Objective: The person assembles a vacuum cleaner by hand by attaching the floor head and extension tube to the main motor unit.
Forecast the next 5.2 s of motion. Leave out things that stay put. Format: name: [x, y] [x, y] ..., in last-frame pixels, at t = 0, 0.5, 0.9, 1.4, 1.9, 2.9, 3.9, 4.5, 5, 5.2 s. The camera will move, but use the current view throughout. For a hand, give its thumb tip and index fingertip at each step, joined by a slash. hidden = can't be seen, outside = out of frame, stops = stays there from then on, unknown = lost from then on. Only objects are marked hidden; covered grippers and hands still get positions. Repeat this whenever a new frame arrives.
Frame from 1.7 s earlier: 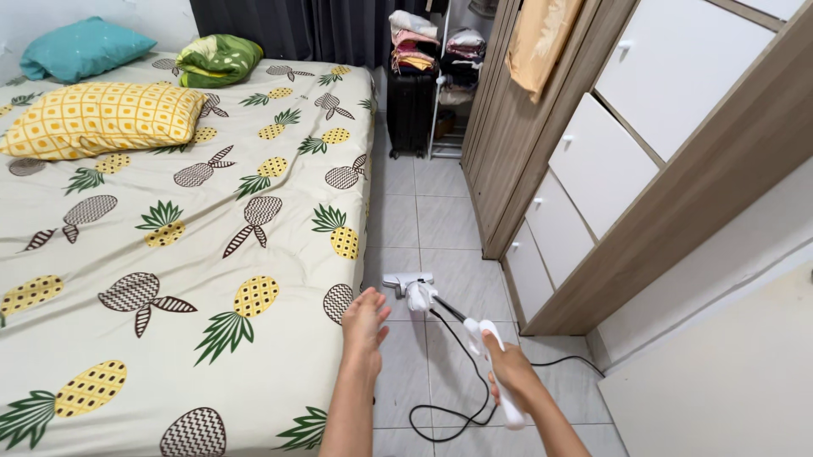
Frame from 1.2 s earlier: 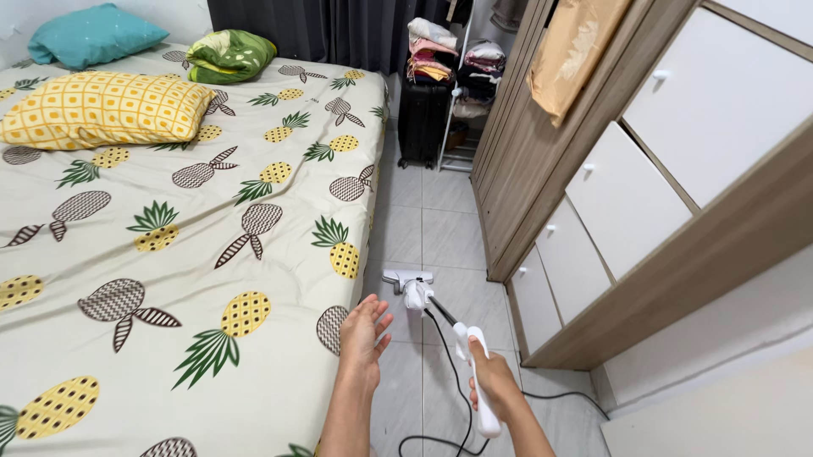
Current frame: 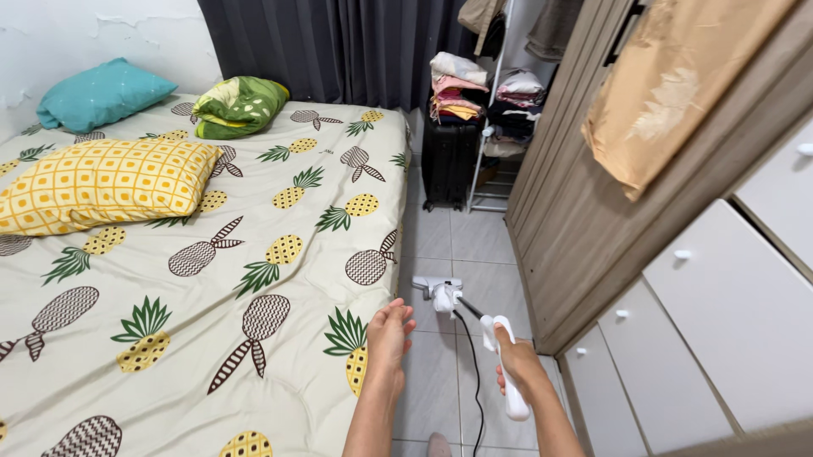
white corded stick vacuum cleaner: [473, 311] [475, 249] [473, 230] [470, 210] [464, 200] [466, 235] [492, 275] [476, 255] [455, 221] [449, 215]
left hand: [398, 308]/[403, 301] [421, 240]/[423, 238] [424, 220]/[425, 221] [426, 197]/[426, 198] [420, 193]/[421, 194] [417, 239]/[419, 240] [430, 273]/[431, 271] [414, 260]/[415, 259] [408, 221]/[410, 221] [408, 210]/[409, 211]
right hand: [498, 324]/[497, 354] [498, 258]/[499, 285] [495, 243]/[495, 269] [490, 223]/[490, 249] [486, 213]/[487, 240] [487, 247]/[487, 276] [527, 264]/[527, 300] [504, 266]/[507, 293] [472, 234]/[474, 260] [465, 227]/[466, 252]

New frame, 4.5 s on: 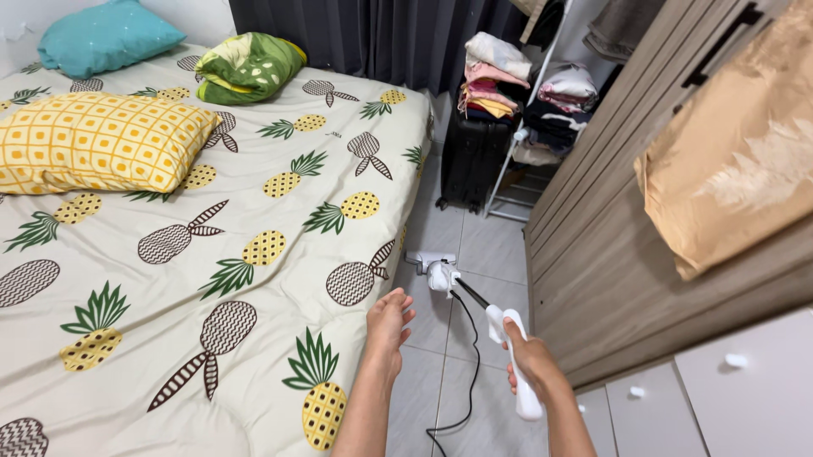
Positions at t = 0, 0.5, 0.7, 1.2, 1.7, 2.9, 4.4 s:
white corded stick vacuum cleaner: [476, 297] [459, 247] [455, 236] [452, 232] [453, 237] [471, 317] [447, 234]
left hand: [399, 295]/[403, 291] [402, 243]/[406, 241] [405, 229]/[407, 228] [404, 221]/[406, 222] [413, 234]/[415, 233] [410, 299]/[413, 292] [394, 224]/[400, 222]
right hand: [507, 318]/[504, 349] [477, 267]/[474, 297] [470, 256]/[467, 284] [463, 256]/[459, 284] [469, 255]/[464, 283] [492, 301]/[504, 286] [461, 248]/[461, 240]

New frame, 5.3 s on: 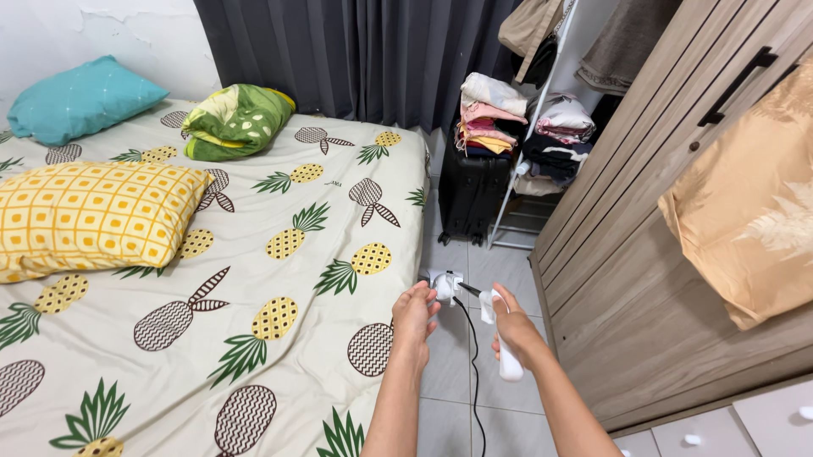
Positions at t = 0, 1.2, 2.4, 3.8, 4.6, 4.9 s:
white corded stick vacuum cleaner: [473, 292] [517, 440] [485, 320] [480, 289] [512, 399] [512, 425]
left hand: [423, 291]/[427, 284] [434, 394]/[435, 379] [414, 328]/[418, 326] [423, 286]/[426, 280] [453, 355]/[456, 344] [450, 370]/[452, 357]
right hand: [497, 299]/[494, 286] [565, 440]/[549, 411] [506, 337]/[503, 322] [511, 298]/[513, 285] [553, 403]/[559, 371] [556, 418]/[562, 386]

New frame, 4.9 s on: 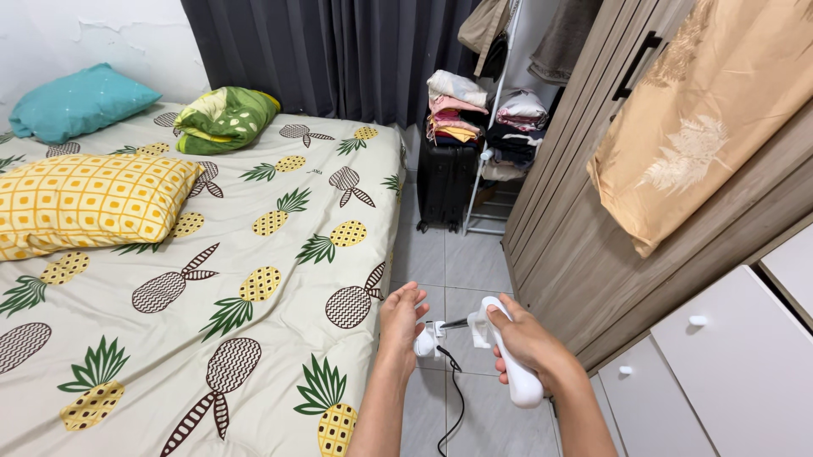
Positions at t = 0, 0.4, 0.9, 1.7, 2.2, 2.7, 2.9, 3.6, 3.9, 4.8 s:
white corded stick vacuum cleaner: [460, 324] [454, 307] [449, 276] [451, 244] [452, 252] [472, 280] [478, 295] [471, 341] [477, 321] [471, 244]
left hand: [413, 291]/[416, 285] [413, 295]/[418, 288] [412, 267]/[415, 262] [390, 228]/[394, 226] [392, 244]/[396, 241] [417, 276]/[422, 272] [426, 286]/[430, 281] [442, 301]/[444, 295] [439, 292]/[442, 287] [442, 238]/[444, 237]
right hand: [490, 309]/[502, 295] [476, 306]/[487, 293] [469, 287]/[475, 294] [476, 255]/[483, 271] [479, 264]/[485, 282] [507, 281]/[514, 296] [515, 296]/[533, 294] [493, 322]/[499, 304] [498, 309]/[491, 292] [490, 254]/[483, 247]

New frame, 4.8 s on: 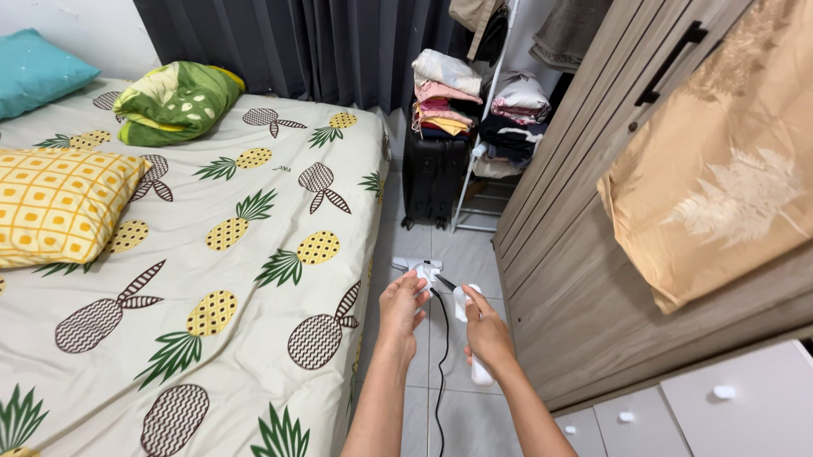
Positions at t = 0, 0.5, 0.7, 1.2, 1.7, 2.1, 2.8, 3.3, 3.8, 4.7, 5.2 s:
white corded stick vacuum cleaner: [448, 286] [456, 265] [468, 265] [489, 312] [532, 383] [546, 395] [501, 329] [476, 274] [461, 263] [481, 308] [510, 370]
left hand: [413, 278]/[416, 273] [420, 268]/[424, 263] [424, 272]/[426, 267] [450, 334]/[450, 324] [469, 372]/[465, 355] [466, 359]/[462, 342] [448, 319]/[447, 308] [418, 255]/[421, 249] [403, 243]/[407, 239] [425, 297]/[427, 289] [453, 359]/[453, 351]
right hand: [471, 301]/[463, 287] [483, 290]/[477, 279] [503, 288]/[495, 279] [528, 331]/[518, 316] [580, 384]/[558, 362] [591, 367]/[578, 342] [530, 319]/[523, 315] [500, 281]/[501, 294] [482, 287]/[487, 303] [510, 333]/[511, 351] [545, 386]/[544, 398]

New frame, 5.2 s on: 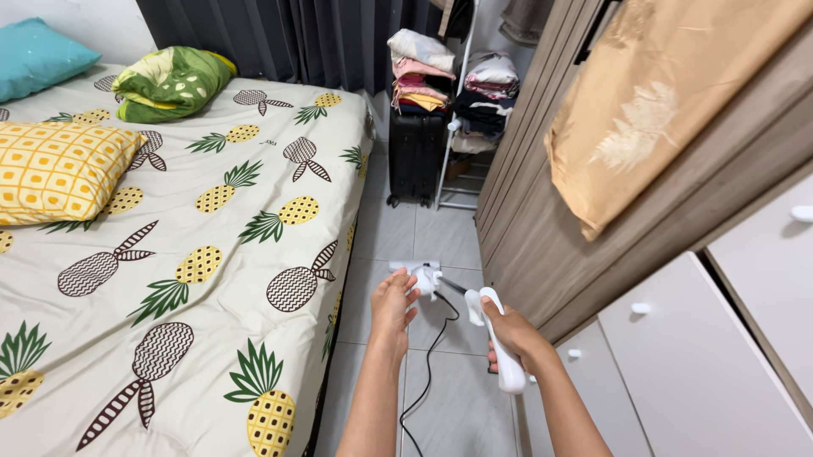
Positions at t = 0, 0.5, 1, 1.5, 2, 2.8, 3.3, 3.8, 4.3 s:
white corded stick vacuum cleaner: [457, 289] [471, 332] [460, 303] [440, 253] [436, 219] [441, 206] [457, 213] [475, 248] [481, 307]
left hand: [403, 274]/[406, 272] [398, 306]/[401, 296] [390, 291]/[394, 282] [372, 242]/[377, 239] [370, 197]/[375, 195] [368, 192]/[374, 192] [385, 206]/[391, 206] [430, 231]/[434, 231] [437, 279]/[440, 272]
right hand: [484, 299]/[488, 316] [497, 323]/[523, 299] [493, 292]/[516, 277] [463, 256]/[461, 268] [455, 228]/[455, 247] [461, 223]/[465, 242] [489, 222]/[492, 239] [510, 250]/[516, 272] [518, 298]/[535, 281]

